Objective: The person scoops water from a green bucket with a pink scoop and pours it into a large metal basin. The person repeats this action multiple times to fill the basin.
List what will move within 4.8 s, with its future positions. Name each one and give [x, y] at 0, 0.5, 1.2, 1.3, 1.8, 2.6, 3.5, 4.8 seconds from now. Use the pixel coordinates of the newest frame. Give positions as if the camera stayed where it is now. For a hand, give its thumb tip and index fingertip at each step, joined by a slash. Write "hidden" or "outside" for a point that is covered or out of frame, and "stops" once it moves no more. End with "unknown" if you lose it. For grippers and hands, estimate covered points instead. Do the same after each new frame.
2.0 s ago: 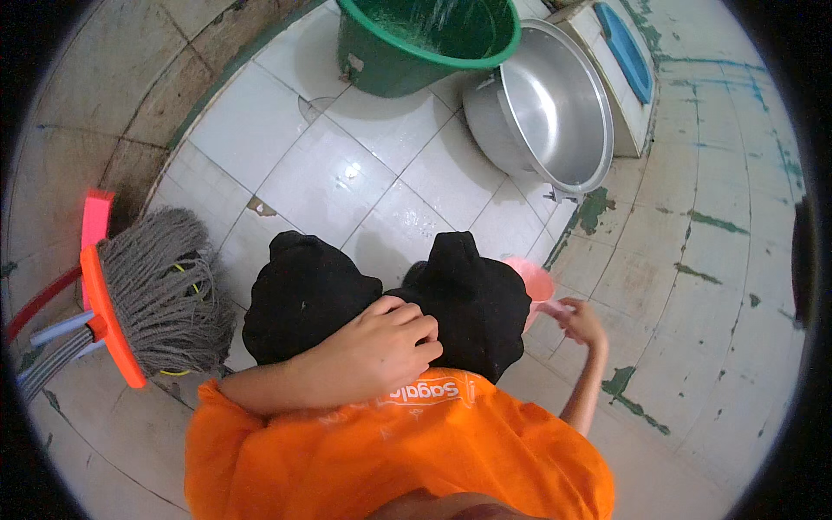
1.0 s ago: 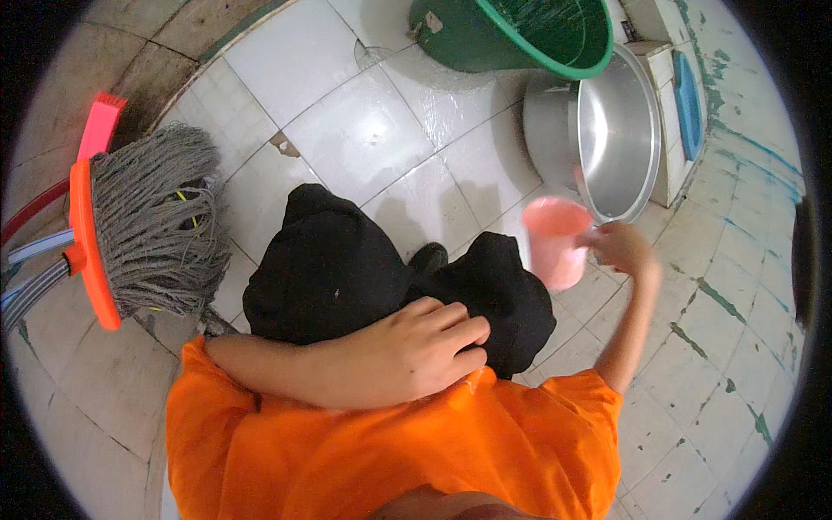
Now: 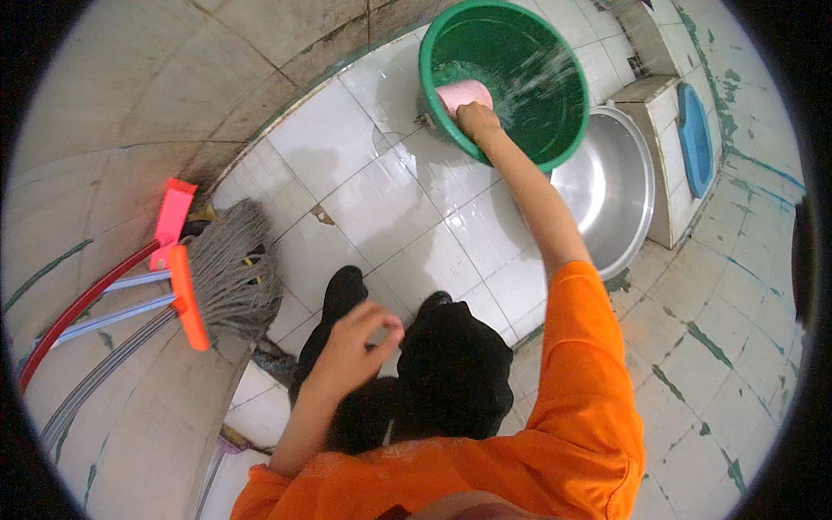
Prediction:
pink plastic water scoop: [464, 99] [539, 148] [538, 325] [527, 315] [564, 272] [527, 456] [541, 430] [565, 347]
left hand: [399, 343]/[394, 330] [395, 492]/[389, 479] [431, 497]/[418, 486] [427, 502]/[415, 490] [372, 487]/[361, 476] [315, 472]/[303, 460] [327, 483]/[320, 471] [422, 468]/[404, 462]
right hand: [461, 118]/[468, 116] [566, 226]/[562, 220] [513, 339]/[515, 335] [505, 326]/[506, 323] [517, 273]/[522, 274] [543, 450]/[548, 448] [547, 428]/[546, 444] [569, 371]/[582, 358]

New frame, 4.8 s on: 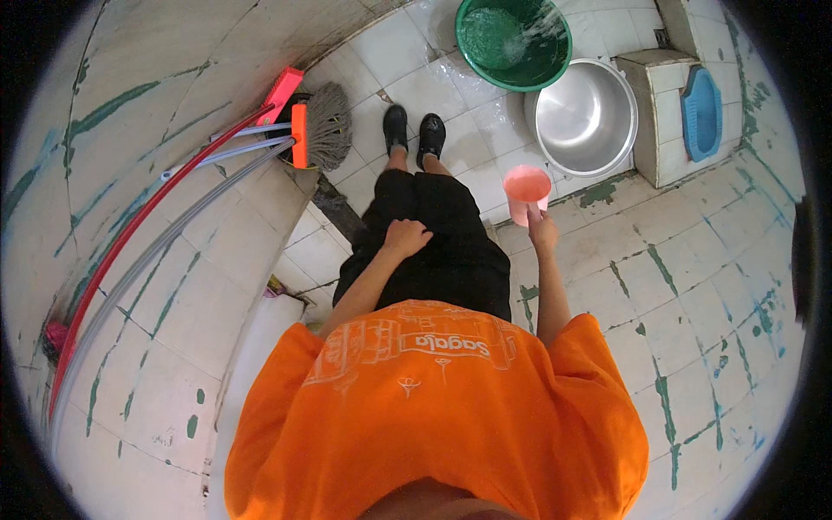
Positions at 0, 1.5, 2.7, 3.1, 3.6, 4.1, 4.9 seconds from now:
pink plastic water scoop: [528, 194] [490, 20] [406, 35] [501, 63] [516, 129] [538, 182] [531, 168]
left hand: [430, 233]/[421, 233] [414, 250]/[409, 247] [412, 270]/[406, 269] [380, 251]/[375, 252] [368, 242]/[362, 242] [377, 252]/[370, 252] [385, 241]/[380, 242]
right hand: [527, 207]/[540, 207] [513, 48]/[521, 39] [426, 70]/[423, 61] [500, 111]/[508, 92] [507, 173]/[524, 154] [521, 216]/[539, 205] [514, 201]/[533, 192]

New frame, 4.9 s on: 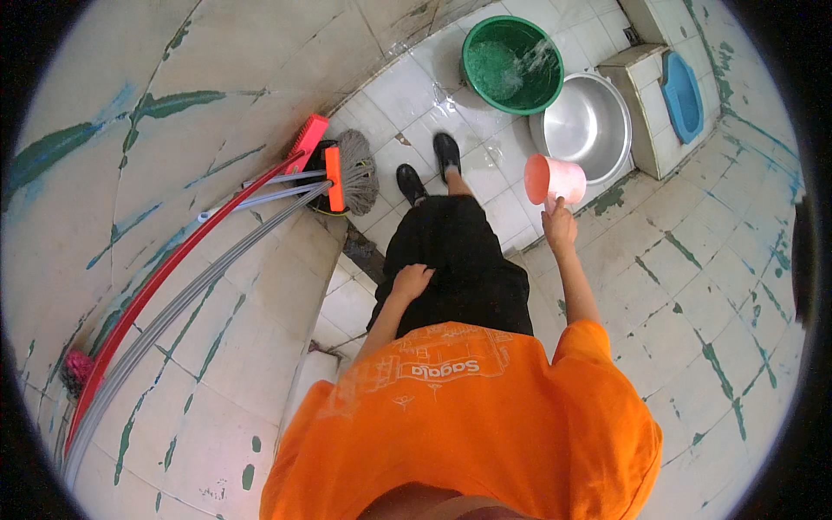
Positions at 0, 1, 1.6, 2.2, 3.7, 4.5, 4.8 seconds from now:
pink plastic water scoop: [554, 181] [489, 65] [493, 59] [551, 139] [382, 239] [418, 298] [470, 271]
left hand: [433, 271]/[426, 274] [409, 235]/[406, 227] [390, 227]/[390, 218] [390, 229]/[384, 220] [400, 217]/[408, 214] [398, 240]/[405, 234] [394, 247]/[399, 238]
right hand: [545, 213]/[559, 202] [493, 89]/[498, 87] [488, 72]/[486, 74] [529, 151]/[531, 149] [381, 253]/[375, 249] [427, 297]/[425, 298] [462, 262]/[460, 264]

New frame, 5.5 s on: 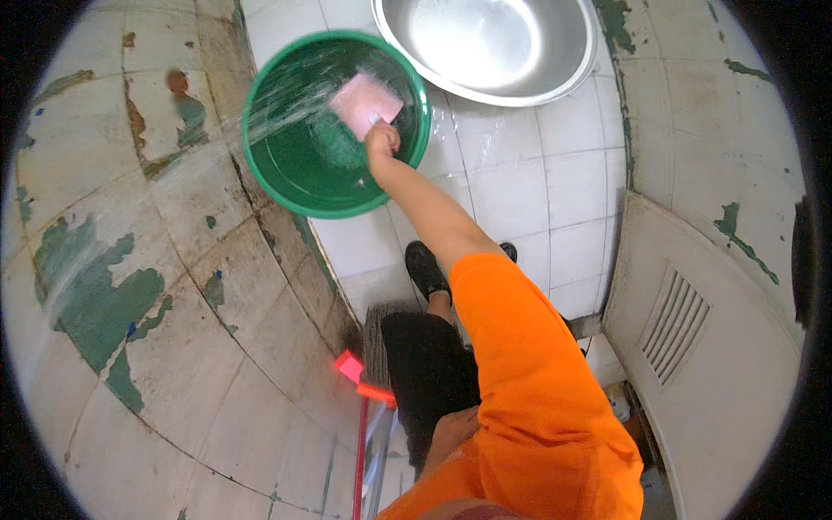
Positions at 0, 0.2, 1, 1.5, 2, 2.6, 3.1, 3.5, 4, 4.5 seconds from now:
pink plastic water scoop: [367, 105] [339, 132] [258, 116] [308, 167] [575, 320] [543, 342] [570, 251] [579, 273] [590, 336] [666, 147]
left hand: [492, 425]/[483, 418] [490, 424]/[480, 418] [475, 441]/[465, 434] [465, 440]/[455, 433] [454, 438]/[447, 427] [456, 435]/[449, 423] [463, 437]/[455, 427] [471, 437]/[461, 428] [480, 444]/[474, 435] [489, 443]/[480, 436]
right hand: [383, 132]/[388, 129] [336, 161]/[343, 151] [294, 171]/[295, 160] [395, 278]/[366, 236] [566, 374]/[561, 356] [536, 349]/[538, 344] [554, 263]/[558, 252] [579, 304]/[571, 298] [583, 320]/[578, 327] [640, 130]/[636, 136]

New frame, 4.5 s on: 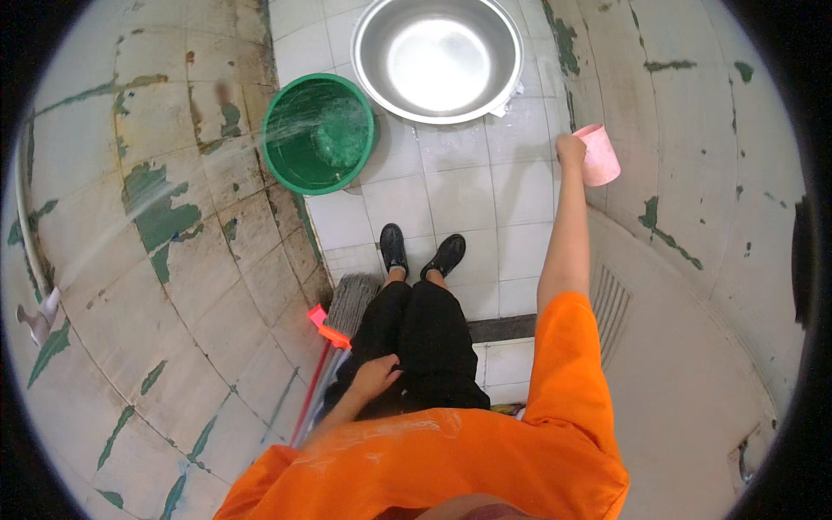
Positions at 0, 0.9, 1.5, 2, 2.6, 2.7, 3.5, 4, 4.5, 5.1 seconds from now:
pink plastic water scoop: [594, 155] [339, 114] [321, 132] [261, 127] [199, 191] [233, 190] [486, 230] [575, 189] [602, 40] outside
left hand: [399, 371]/[393, 364] [434, 342]/[428, 338] [439, 339]/[434, 334] [445, 362]/[441, 358] [435, 375]/[431, 369] [431, 377]/[427, 371] [412, 367]/[410, 359] [460, 359]/[459, 352] [482, 340]/[478, 338] [509, 335]/[508, 337]
right hand: [566, 141]/[566, 147] [356, 136]/[359, 130] [338, 137]/[345, 137] [290, 126]/[295, 120] [250, 216]/[250, 185] [288, 224]/[289, 192] [509, 285]/[511, 277] [580, 191]/[581, 200] [594, 32]/[599, 40] outside

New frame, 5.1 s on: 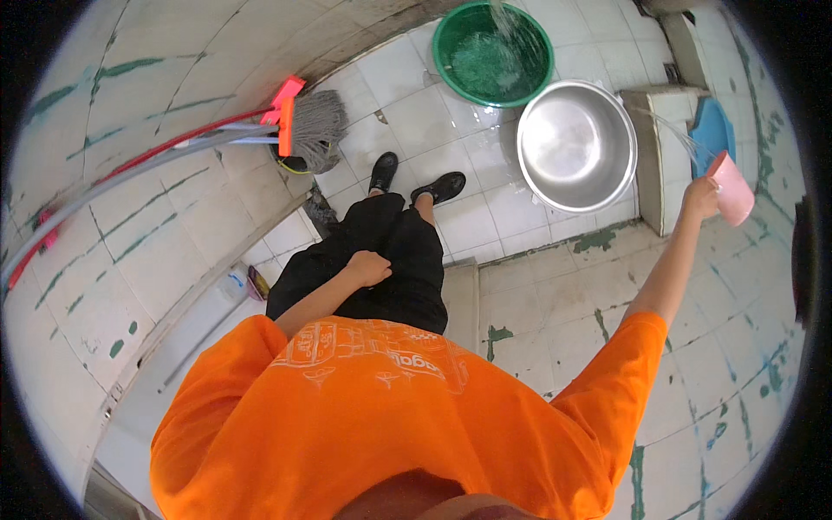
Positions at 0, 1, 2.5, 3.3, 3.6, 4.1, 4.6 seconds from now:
pink plastic water scoop: [729, 188] [497, 58] [382, 107] [375, 18] [405, 35] [412, 43] [447, 54]
left hand: [389, 271]/[383, 268] [443, 228]/[443, 234] [480, 267]/[475, 276] [472, 240]/[470, 250] [470, 240]/[467, 249] [474, 236]/[470, 246] [492, 231]/[487, 237]
right hand: [709, 186]/[713, 193] [492, 70]/[502, 72] [394, 133]/[396, 124] [409, 45]/[400, 31] [436, 70]/[434, 50] [451, 78]/[446, 55] [478, 90]/[479, 65]

